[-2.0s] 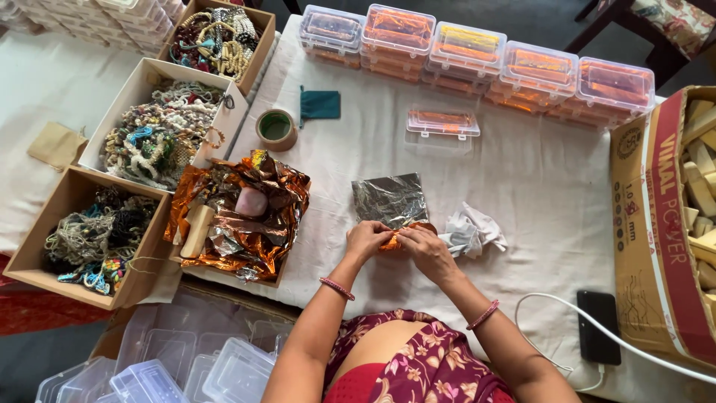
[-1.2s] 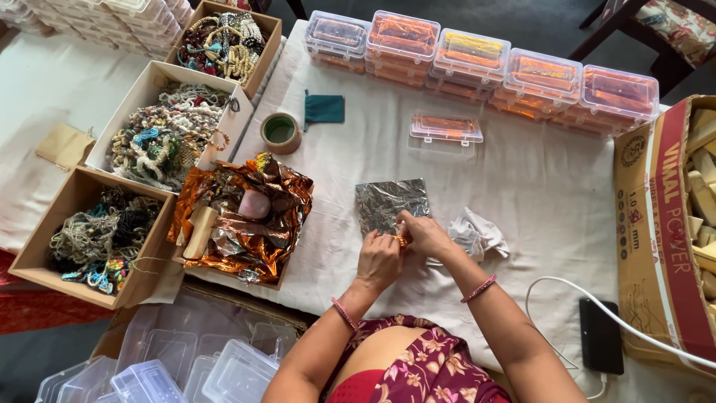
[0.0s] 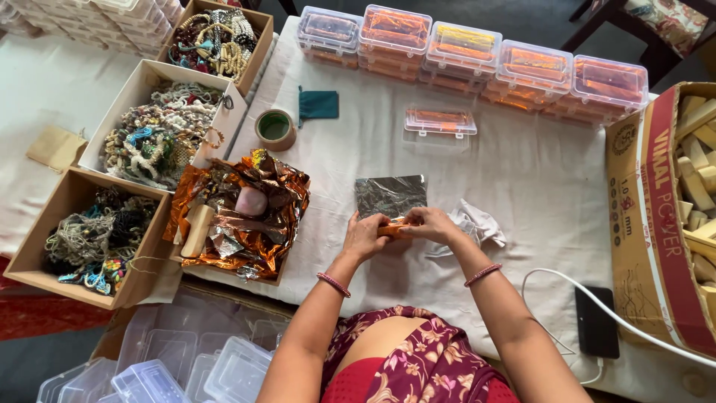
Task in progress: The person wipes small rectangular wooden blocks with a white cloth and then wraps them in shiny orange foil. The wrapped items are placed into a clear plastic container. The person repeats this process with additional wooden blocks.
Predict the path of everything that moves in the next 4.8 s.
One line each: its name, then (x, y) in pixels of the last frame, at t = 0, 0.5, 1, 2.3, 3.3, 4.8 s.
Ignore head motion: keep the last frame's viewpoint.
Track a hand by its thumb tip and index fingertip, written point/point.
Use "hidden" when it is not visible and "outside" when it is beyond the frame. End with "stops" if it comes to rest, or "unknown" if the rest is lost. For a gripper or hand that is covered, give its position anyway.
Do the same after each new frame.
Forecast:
left hand: (388, 237)/(388, 220) (393, 235)/(387, 225) (391, 232)/(386, 220) (393, 243)/(384, 187) (386, 233)/(388, 213) (384, 203)/(380, 192)
right hand: (403, 231)/(407, 221) (403, 226)/(414, 223) (406, 227)/(401, 217) (404, 229)/(395, 212) (397, 193)/(392, 185) (396, 204)/(399, 180)

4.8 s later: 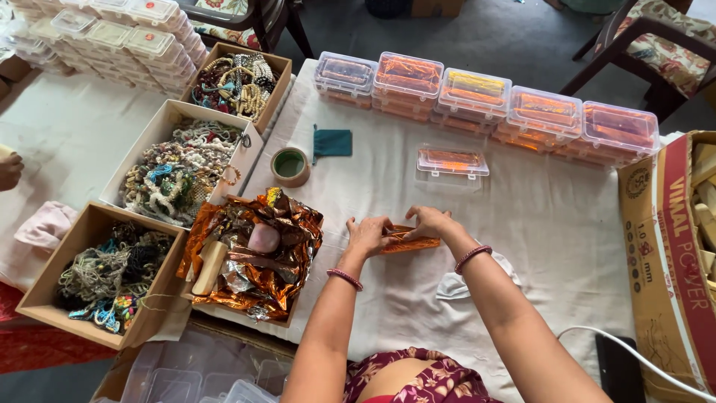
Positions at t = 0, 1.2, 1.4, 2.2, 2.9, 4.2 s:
orange and silver foil wrapper: (405, 240) (405, 242) (402, 243) (395, 251) (395, 247) (416, 255)
left hand: (393, 239)/(390, 228) (391, 237)/(390, 236) (393, 237)/(390, 236) (391, 245)/(392, 238) (393, 254)/(392, 254) (394, 250)/(399, 247)
right hand: (406, 240)/(409, 215) (403, 237)/(404, 227) (409, 235)/(407, 232) (411, 242)/(400, 238) (409, 258)/(402, 248) (412, 266)/(406, 246)

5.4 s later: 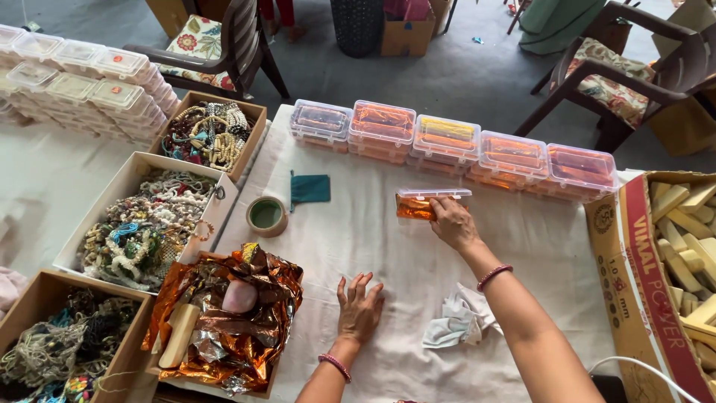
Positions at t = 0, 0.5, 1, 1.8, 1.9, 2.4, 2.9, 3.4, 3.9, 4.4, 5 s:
clear plastic container: (432, 203) (432, 203) (432, 203) (430, 208) (429, 208) (391, 205) (290, 123) (313, 104) (305, 135) stops
left hand: (381, 301)/(380, 285) (381, 300)/(378, 287) (381, 299)/(379, 287) (380, 299)/(378, 286) (380, 299)/(377, 287) (382, 300)/(378, 283) (390, 304)/(384, 288) (392, 313)/(385, 296) (330, 284)/(320, 270) (304, 303)/(297, 292) (340, 306)/(334, 288)
right hand: (433, 222)/(433, 200) (434, 214)/(428, 208) (434, 220)/(423, 210) (424, 230)/(442, 211) (423, 236)/(429, 216) (400, 227)/(394, 222) (309, 147)/(302, 142) (321, 135)/(319, 126) (445, 161)/(450, 142) (555, 232)/(569, 203) (623, 280)/(625, 268)

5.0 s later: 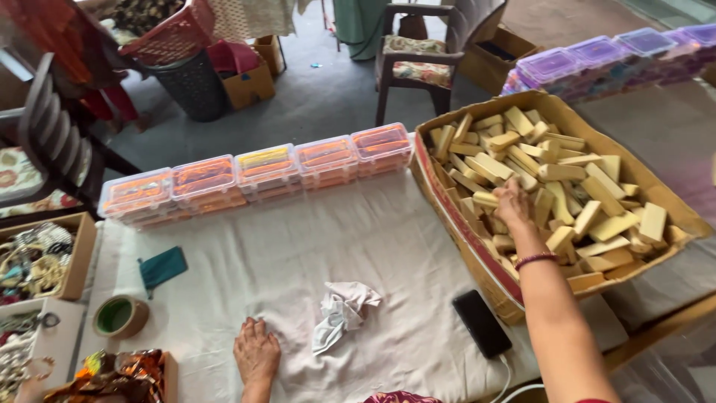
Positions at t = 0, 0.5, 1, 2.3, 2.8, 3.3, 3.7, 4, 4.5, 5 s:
white cloth: (342, 312) (342, 312) (342, 312) (329, 284) (313, 304) (310, 316) (288, 358) (314, 301) (324, 303) (346, 312)
small wooden block pair: (487, 200) (326, 289) (316, 308) (334, 324) (322, 331) (305, 323) (293, 317) (329, 331) (319, 300) (318, 298)
small wooden block pair: hidden (343, 312) (356, 304) stops
left hand: (271, 334)/(260, 320) (302, 337)/(289, 321) (306, 342)/(298, 332) (327, 304)/(338, 305) (296, 304)/(325, 314) (311, 313)/(321, 312) (278, 312)/(290, 307) (312, 308)/(326, 309) (323, 311)/(333, 316) (332, 311)/(319, 293)
right hand: (498, 205)/(495, 194) (334, 302)/(329, 281) (331, 293)/(338, 269) (331, 287)/(331, 283) (320, 297)/(316, 290) (310, 326)/(300, 312) (295, 359)/(283, 343) (316, 300)/(317, 295) (326, 298)/(324, 285) (344, 304)/(349, 283)

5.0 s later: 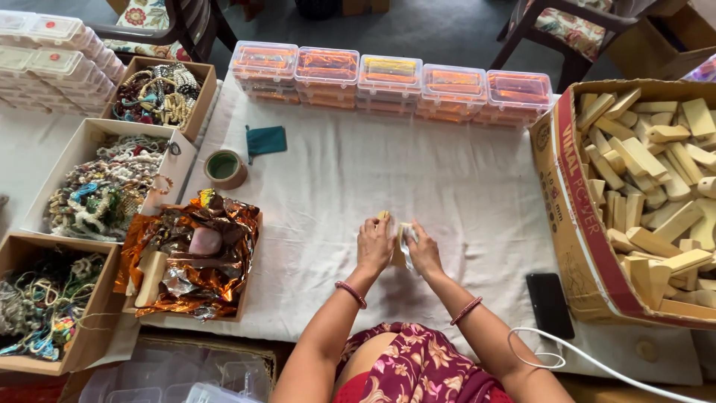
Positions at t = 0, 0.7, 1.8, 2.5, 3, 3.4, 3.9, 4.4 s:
white cloth: (408, 240) (398, 222) (379, 240) (393, 235) (381, 244) (384, 238) (379, 231) (405, 220)
small wooden block pair: (384, 221) (381, 242) (391, 233) (385, 239) (384, 231) (389, 229) (396, 234) (384, 242)
left hand: (395, 235)/(387, 215) (377, 238)/(385, 232) (364, 222)/(378, 235) (373, 224)/(382, 238) (372, 233)/(379, 233) (373, 227)/(381, 239) (372, 238)/(382, 240) (374, 228)/(385, 236)
right hand: (408, 232)/(417, 216) (398, 215)/(398, 210) (393, 255)/(375, 235) (402, 248)/(386, 232) (382, 263)/(369, 244) (391, 251)/(379, 241) (382, 248)/(374, 232) (402, 234)/(394, 219)

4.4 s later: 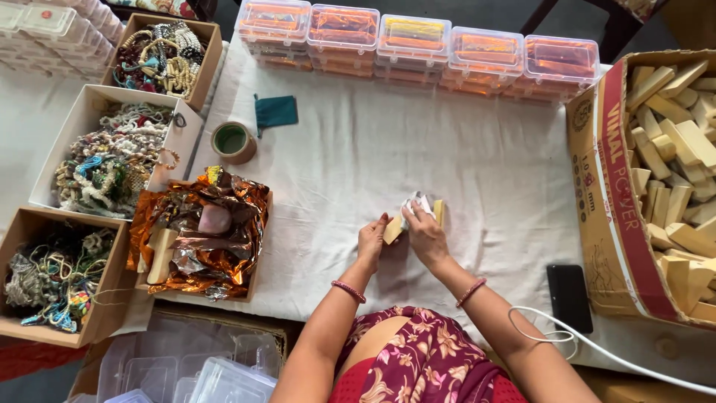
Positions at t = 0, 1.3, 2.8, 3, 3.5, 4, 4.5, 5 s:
small wooden block pair: (394, 228) (387, 229) (391, 216) (396, 223) (391, 214) (386, 205) (381, 216) (381, 216)
small wooden block pair: (439, 216) (439, 216) (439, 216) (439, 216) (428, 235) (420, 252) (412, 266) (432, 252)
left hand: (384, 215)/(395, 222) (362, 212)/(388, 221) (380, 214)/(391, 217) (393, 223)/(391, 210) (398, 216)/(408, 214) (400, 213)/(397, 204) (395, 221)/(409, 217) (408, 223)/(410, 211)
right hand: (413, 222)/(405, 206) (395, 227)/(396, 202) (413, 230)/(412, 212) (418, 223)/(417, 206) (402, 217)/(409, 197) (412, 236)/(421, 213) (401, 224)/(412, 197) (418, 209)/(421, 201)

